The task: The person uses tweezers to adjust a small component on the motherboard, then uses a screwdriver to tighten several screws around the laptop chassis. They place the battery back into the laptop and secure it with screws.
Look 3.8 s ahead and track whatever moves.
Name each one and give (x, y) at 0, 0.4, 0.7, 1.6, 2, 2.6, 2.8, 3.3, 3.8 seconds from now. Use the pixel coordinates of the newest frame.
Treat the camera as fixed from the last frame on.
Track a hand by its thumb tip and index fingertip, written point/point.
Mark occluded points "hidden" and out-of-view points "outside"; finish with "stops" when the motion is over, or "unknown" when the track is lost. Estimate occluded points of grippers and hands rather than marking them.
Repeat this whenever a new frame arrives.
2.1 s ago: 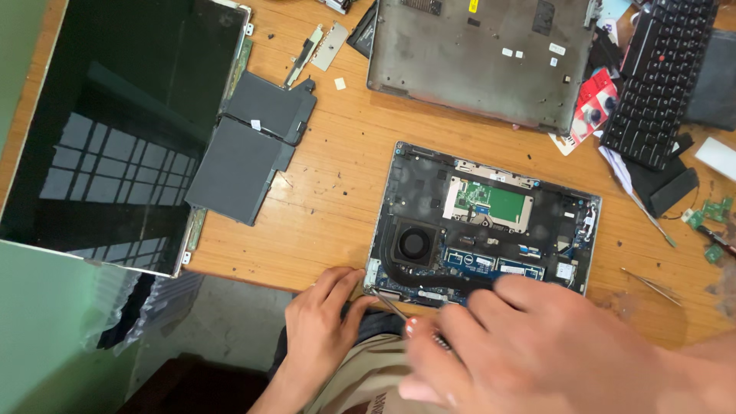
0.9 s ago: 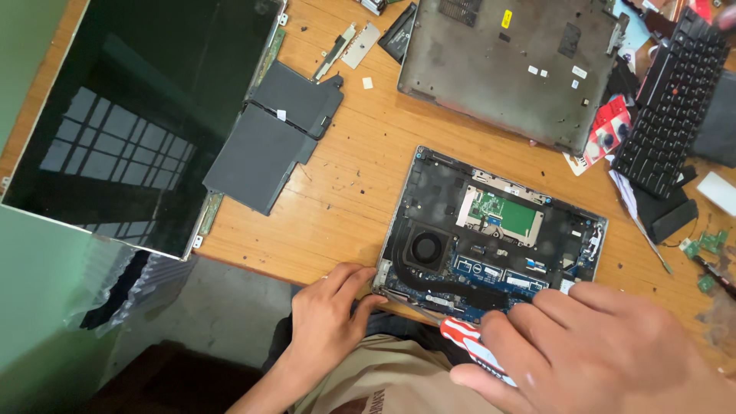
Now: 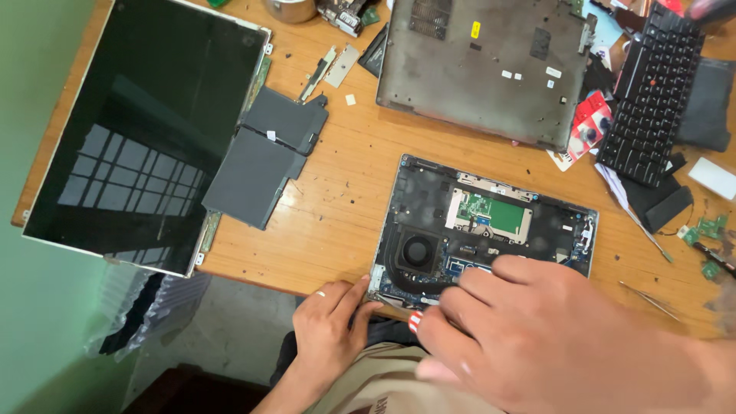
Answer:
flag-patterned screwdriver: (416, 321) (432, 330) (408, 328) (429, 330) (411, 333) (419, 326) (404, 347) (408, 345) (413, 342)
right hand: (450, 369)/(438, 319) (453, 375)/(425, 322) (454, 378)/(424, 319) (445, 394)/(432, 330) (450, 379)/(415, 331) (429, 392)/(412, 323) (405, 388)/(422, 320) (422, 368)/(416, 324) (415, 394)/(400, 338)

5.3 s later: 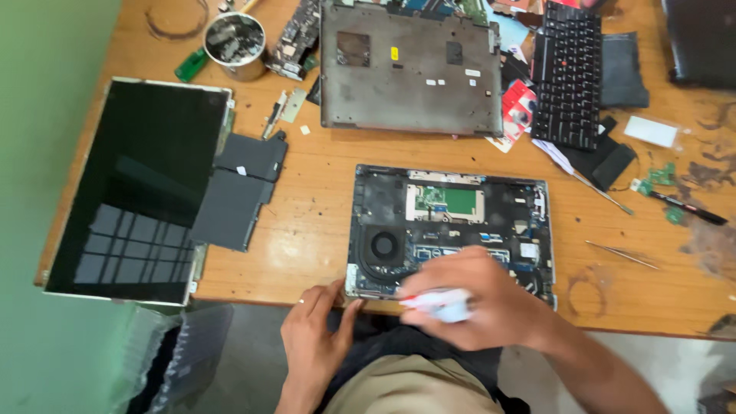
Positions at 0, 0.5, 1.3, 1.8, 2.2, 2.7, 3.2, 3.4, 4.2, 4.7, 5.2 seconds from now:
flag-patterned screwdriver: (416, 301) (678, 344) (610, 326) (596, 350) (622, 324) (681, 366) (660, 351) (613, 337) (615, 280) (583, 225) (531, 357)
open laptop with exposed motherboard: (451, 238) (451, 238) (450, 239) (447, 238) (445, 248) (465, 244) (463, 245) (449, 252) (430, 254) (431, 254) (436, 251)
left hand: (353, 301)/(339, 280) (353, 286)/(333, 258) (349, 286)/(333, 269) (362, 293)/(339, 269) (340, 293)/(320, 271) (335, 284)/(319, 268) (334, 286)/(314, 266) (338, 284)/(316, 262) (363, 296)/(344, 274) (363, 294)/(340, 272) (495, 362)/(491, 347)
right hand: (416, 319)/(414, 301) (711, 343)/(659, 348) (615, 317)/(586, 340) (598, 346)/(558, 310) (626, 321)/(603, 329) (695, 373)/(662, 391) (654, 350)/(642, 380) (599, 332)/(597, 357) (596, 279)/(607, 283) (575, 224)/(579, 218) (514, 360)/(511, 353)

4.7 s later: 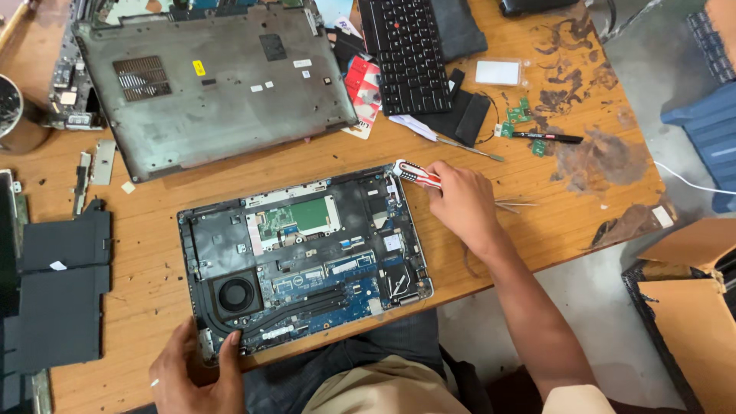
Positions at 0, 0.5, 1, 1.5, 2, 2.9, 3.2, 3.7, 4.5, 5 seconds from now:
flag-patterned screwdriver: (434, 182) (404, 341) (566, 322) (526, 346) (525, 333) (525, 300) (504, 301) (500, 294) (488, 290) (489, 289)
left hand: (233, 339)/(191, 329) (376, 358)/(366, 345) (370, 345)/(370, 341) (375, 351)/(377, 351) (389, 344)/(392, 345) (401, 334)/(394, 311) (411, 339)/(400, 311) (431, 295)/(444, 289) (441, 300)/(448, 286) (445, 294)/(448, 286)
right hand: (426, 184)/(428, 177) (388, 352)/(384, 345) (570, 338)/(547, 321) (519, 358)/(503, 345) (497, 342)/(491, 337) (465, 291)/(467, 288) (446, 293)/(456, 287) (438, 298)/(460, 286) (452, 293)/(460, 283) (452, 294)/(469, 285)

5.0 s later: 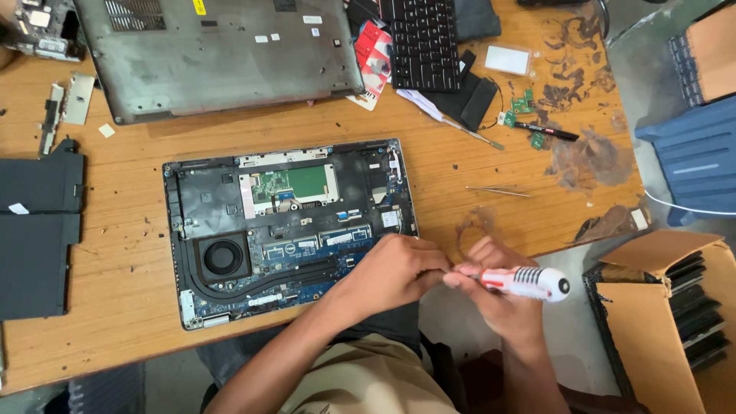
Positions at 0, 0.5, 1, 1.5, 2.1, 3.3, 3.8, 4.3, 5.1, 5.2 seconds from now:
flag-patterned screwdriver: (485, 278) (486, 285) (490, 296) (492, 296) (554, 318) (561, 338) (558, 336) (556, 316) (520, 311) (520, 313)
left hand: (439, 280)/(444, 272) (436, 285)/(445, 278) (338, 299)/(353, 283) (354, 317)/(364, 304) (416, 198)/(423, 191) (504, 164)/(516, 160) (512, 162)/(522, 157) (386, 276)/(387, 285) (366, 310)/(366, 300) (365, 310)/(365, 299)
right hand: (447, 280)/(465, 273) (493, 302)/(522, 232) (527, 329)/(505, 293) (515, 326)/(515, 295) (509, 305)/(507, 303) (545, 312)/(525, 317) (537, 314)/(526, 313) (550, 321)/(518, 308) (494, 318)/(469, 307) (490, 321)/(466, 307)

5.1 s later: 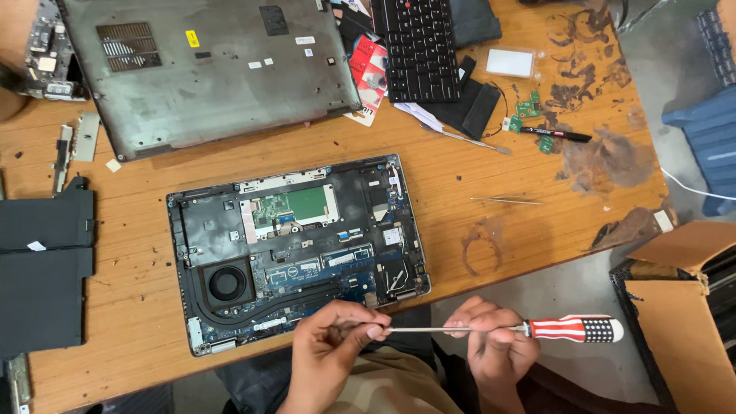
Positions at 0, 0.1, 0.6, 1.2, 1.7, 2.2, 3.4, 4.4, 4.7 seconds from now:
flag-patterned screwdriver: (529, 329) (529, 331) (529, 341) (534, 332) (514, 316) (474, 310) (477, 298) (477, 310) (465, 293)
left hand: (373, 328)/(373, 319) (373, 329)/(372, 318) (385, 325)/(385, 316) (393, 320)/(392, 307) (358, 310)/(359, 298) (397, 309)/(398, 294) (434, 300)/(442, 290) (434, 298)/(441, 299) (430, 298)/(446, 293)
right hand: (502, 336)/(477, 324) (498, 339)/(474, 324) (495, 347)/(474, 329) (503, 339)/(479, 325) (476, 311)/(473, 301) (430, 312)/(448, 297) (443, 299)/(451, 290) (513, 355)/(512, 298) (550, 341)/(502, 307)

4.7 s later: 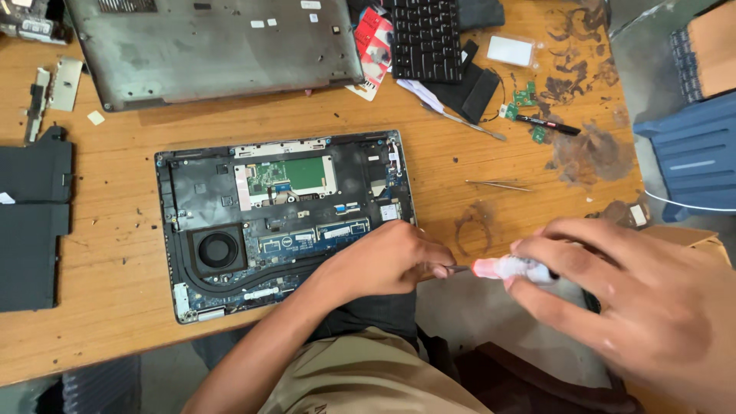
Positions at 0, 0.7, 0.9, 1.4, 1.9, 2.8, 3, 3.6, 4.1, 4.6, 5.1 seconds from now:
flag-patterned screwdriver: (481, 268) (482, 281) (474, 268) (499, 282) (528, 273) (527, 284) (513, 284) (509, 271) (504, 288) (533, 295) (556, 302)
left hand: (435, 274)/(452, 270) (169, 281)/(173, 272) (138, 299)/(141, 292) (134, 298)/(136, 293) (100, 307)/(92, 305) (117, 287)/(114, 286) (112, 286)/(113, 288) (111, 293)/(111, 291) (108, 288)/(109, 288) (191, 330)/(195, 318) (429, 315)/(434, 305)
right hand: (561, 316)/(519, 282) (507, 301)/(524, 268) (521, 298)/(523, 252) (525, 299)/(535, 265) (546, 288)/(548, 267) (558, 307)/(564, 270) (553, 307)/(554, 271) (544, 292)/(553, 253) (536, 322)/(540, 282) (550, 311)/(548, 286) (558, 328)/(558, 309)

